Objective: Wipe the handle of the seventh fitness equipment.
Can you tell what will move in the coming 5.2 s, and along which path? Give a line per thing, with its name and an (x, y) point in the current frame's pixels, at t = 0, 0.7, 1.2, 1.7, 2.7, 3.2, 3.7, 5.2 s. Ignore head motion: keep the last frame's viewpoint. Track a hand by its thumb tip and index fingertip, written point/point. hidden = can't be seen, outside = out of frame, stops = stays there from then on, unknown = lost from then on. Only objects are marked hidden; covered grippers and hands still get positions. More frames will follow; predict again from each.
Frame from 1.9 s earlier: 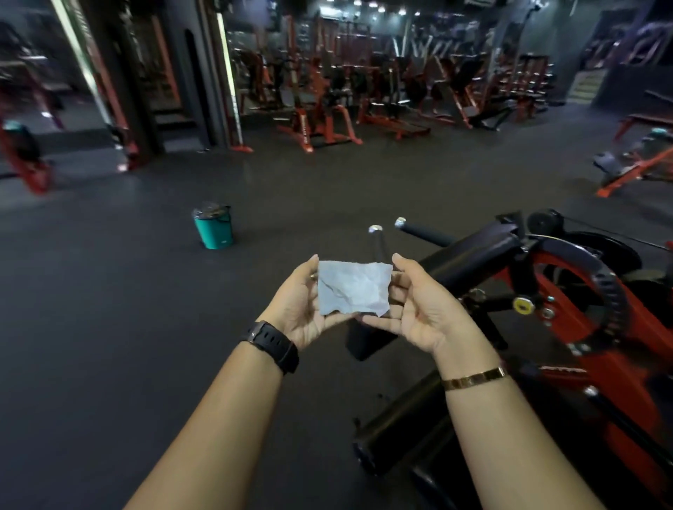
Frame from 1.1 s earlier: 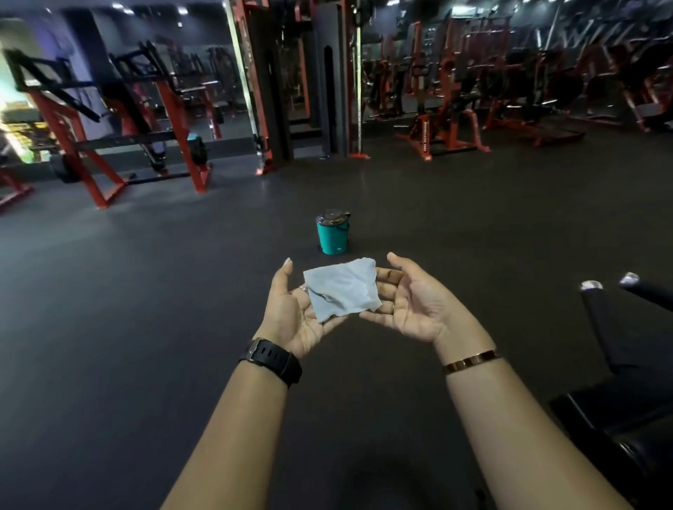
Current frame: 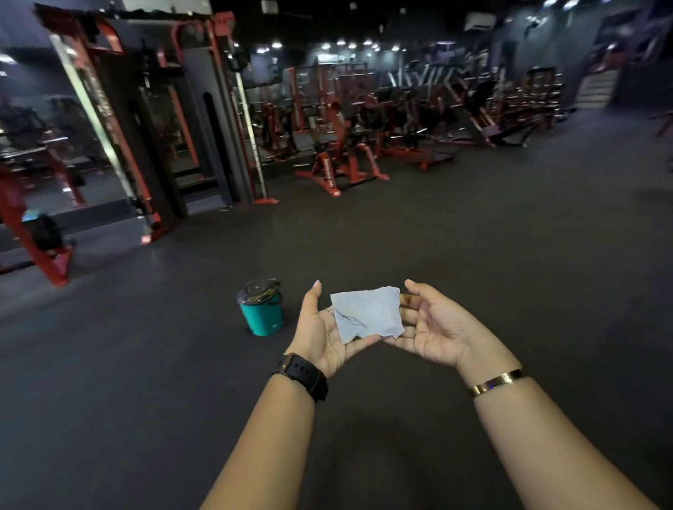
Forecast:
white cleaning wipe: (367, 313) (511, 225) (623, 209) outside outside outside outside outside
left hand: (327, 279)/(372, 302) (484, 196)/(510, 221) (605, 178)/(629, 206) outside outside outside outside outside
right hand: (403, 283)/(387, 298) (544, 209)/(527, 219) (667, 198)/(645, 205) outside outside outside outside outside

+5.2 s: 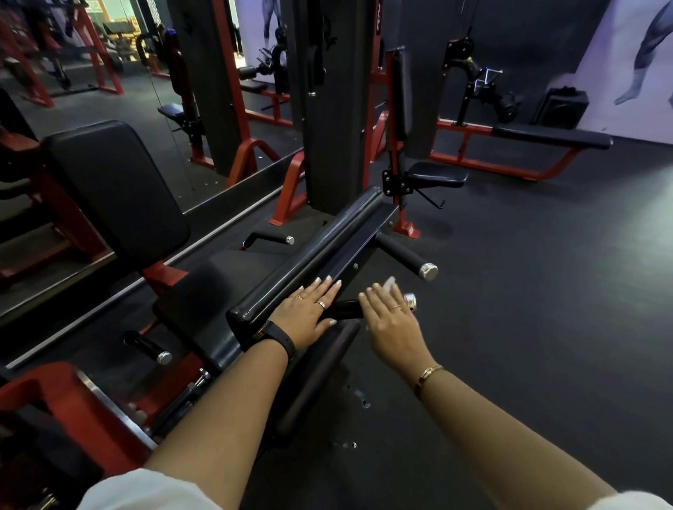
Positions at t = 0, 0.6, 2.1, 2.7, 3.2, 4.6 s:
white cleaning wipe: (389, 285) (409, 305) (338, 300) (369, 300) (367, 308) (401, 309)
left hand: (334, 313)/(337, 275) (334, 312)/(337, 279) (321, 324)/(326, 272) (318, 322)/(325, 272) (334, 311)/(324, 274) (325, 301)/(324, 275)
right hand: (377, 316)/(368, 294) (407, 324)/(407, 295) (337, 298)/(340, 303) (382, 310)/(374, 288) (392, 332)/(369, 315) (397, 326)/(397, 298)

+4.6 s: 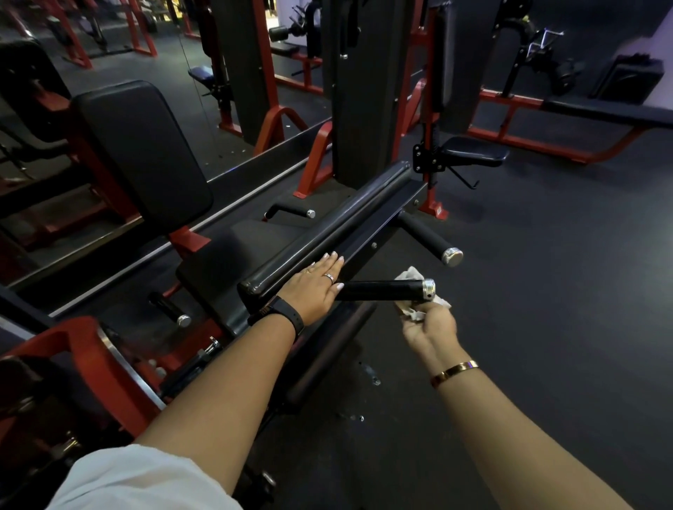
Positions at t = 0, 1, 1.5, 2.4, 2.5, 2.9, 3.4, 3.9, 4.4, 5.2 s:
white cleaning wipe: (419, 294) (386, 286) (364, 280) (359, 295) (363, 278) (364, 277) (366, 294) (355, 299) (440, 290) (433, 278)
left hand: (339, 280)/(340, 253) (345, 283)/(349, 257) (340, 281)/(343, 257) (349, 283)/(345, 256) (349, 282)/(346, 255) (344, 292)/(346, 252) stops
right hand: (413, 312)/(415, 283) (372, 298)/(374, 275) (344, 307)/(344, 282) (360, 297)/(357, 278) (352, 311)/(343, 285) (361, 308)/(349, 284) (373, 277)/(362, 267) (371, 308)/(361, 277) (438, 304)/(441, 275) (423, 277)/(420, 284)

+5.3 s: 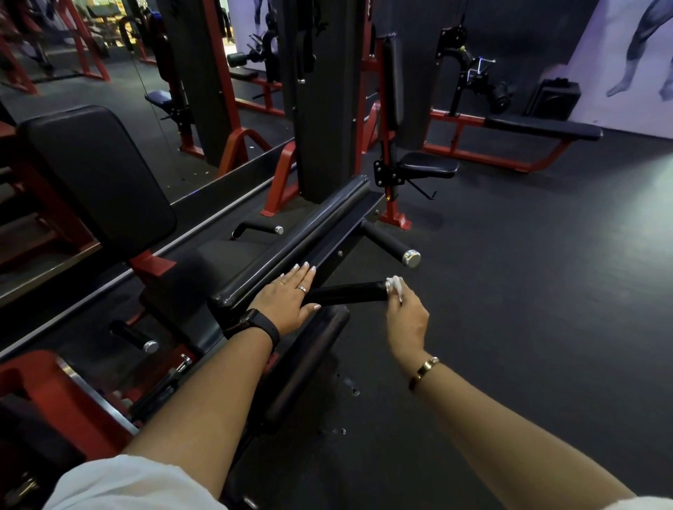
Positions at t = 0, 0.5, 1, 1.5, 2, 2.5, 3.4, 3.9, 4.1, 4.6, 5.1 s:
white cleaning wipe: (395, 286) (309, 270) (353, 273) (365, 317) (325, 317) (379, 285) (421, 286) (415, 249) (412, 248) (412, 255) (408, 253)
left hand: (318, 297)/(312, 261) (316, 314)/(308, 260) (316, 311)/(311, 258) (312, 294)/(310, 258) (305, 291)/(309, 260) (309, 298)/(309, 262) (400, 283)/(395, 250) (407, 276)/(395, 238) (407, 277)/(397, 239) (407, 269)/(396, 241) (407, 270)/(396, 244)
right hand: (390, 287)/(393, 283) (315, 277)/(316, 287) (353, 274)/(363, 283) (363, 306)/(363, 298) (328, 312)/(326, 301) (368, 302)/(369, 276) (433, 292)/(425, 277) (421, 258)/(412, 240) (417, 275)/(405, 260) (424, 264)/(413, 246) (420, 270)/(408, 243)

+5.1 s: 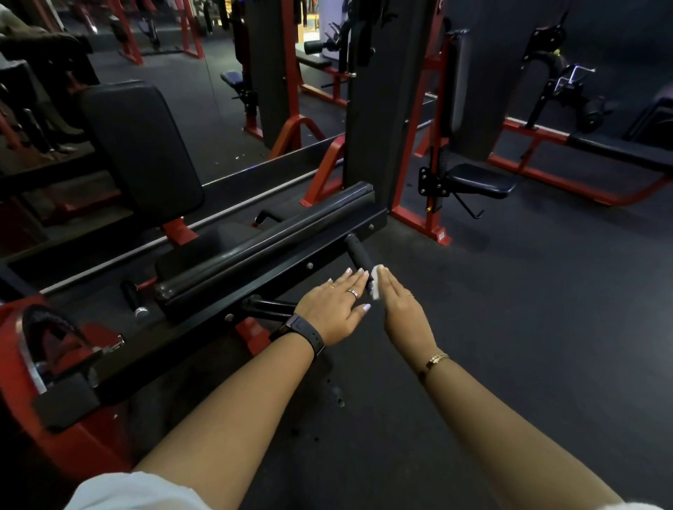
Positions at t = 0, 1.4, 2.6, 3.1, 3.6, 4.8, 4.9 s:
white cleaning wipe: (375, 282) (367, 274) (360, 263) (362, 258) (369, 274) (352, 257) (353, 265)
left hand: (365, 301)/(364, 269) (383, 292)/(351, 278) (377, 275)/(353, 253) (374, 279)/(352, 256) (381, 279)/(352, 261) (392, 271)/(353, 261) (391, 271)/(354, 261)
right hand: (386, 304)/(377, 271) (385, 282)/(362, 259) (376, 267)/(363, 256) (379, 277)/(366, 263) (390, 288)/(378, 265) (371, 278)/(343, 257) (372, 287)/(342, 268)

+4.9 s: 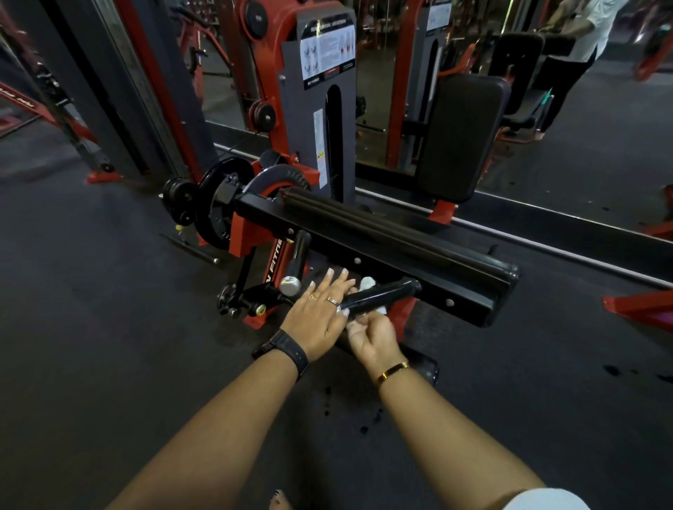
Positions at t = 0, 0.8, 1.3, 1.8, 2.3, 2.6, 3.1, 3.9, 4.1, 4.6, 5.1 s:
white cleaning wipe: (368, 291) (379, 283) (316, 308) (340, 304) (387, 284) (367, 299) (367, 295) (366, 289) (414, 278) (396, 320) (297, 321)
left hand: (344, 309)/(352, 278) (325, 276)/(342, 269) (292, 280)/(322, 279) (307, 276)/(336, 274) (357, 312)/(348, 262) (357, 320)/(349, 268) (352, 325)/(341, 269) (347, 322)/(347, 268) (346, 323)/(346, 268) (350, 319)/(345, 267) (347, 317)/(345, 266)
right hand: (352, 320)/(360, 284) (400, 287)/(386, 276) (325, 329)/(316, 313) (345, 335)/(333, 301) (396, 289)/(381, 279) (387, 305)/(360, 280) (349, 283)/(344, 291) (379, 332)/(366, 298) (426, 329)/(417, 283) (405, 326)/(400, 312) (339, 321)/(324, 316)

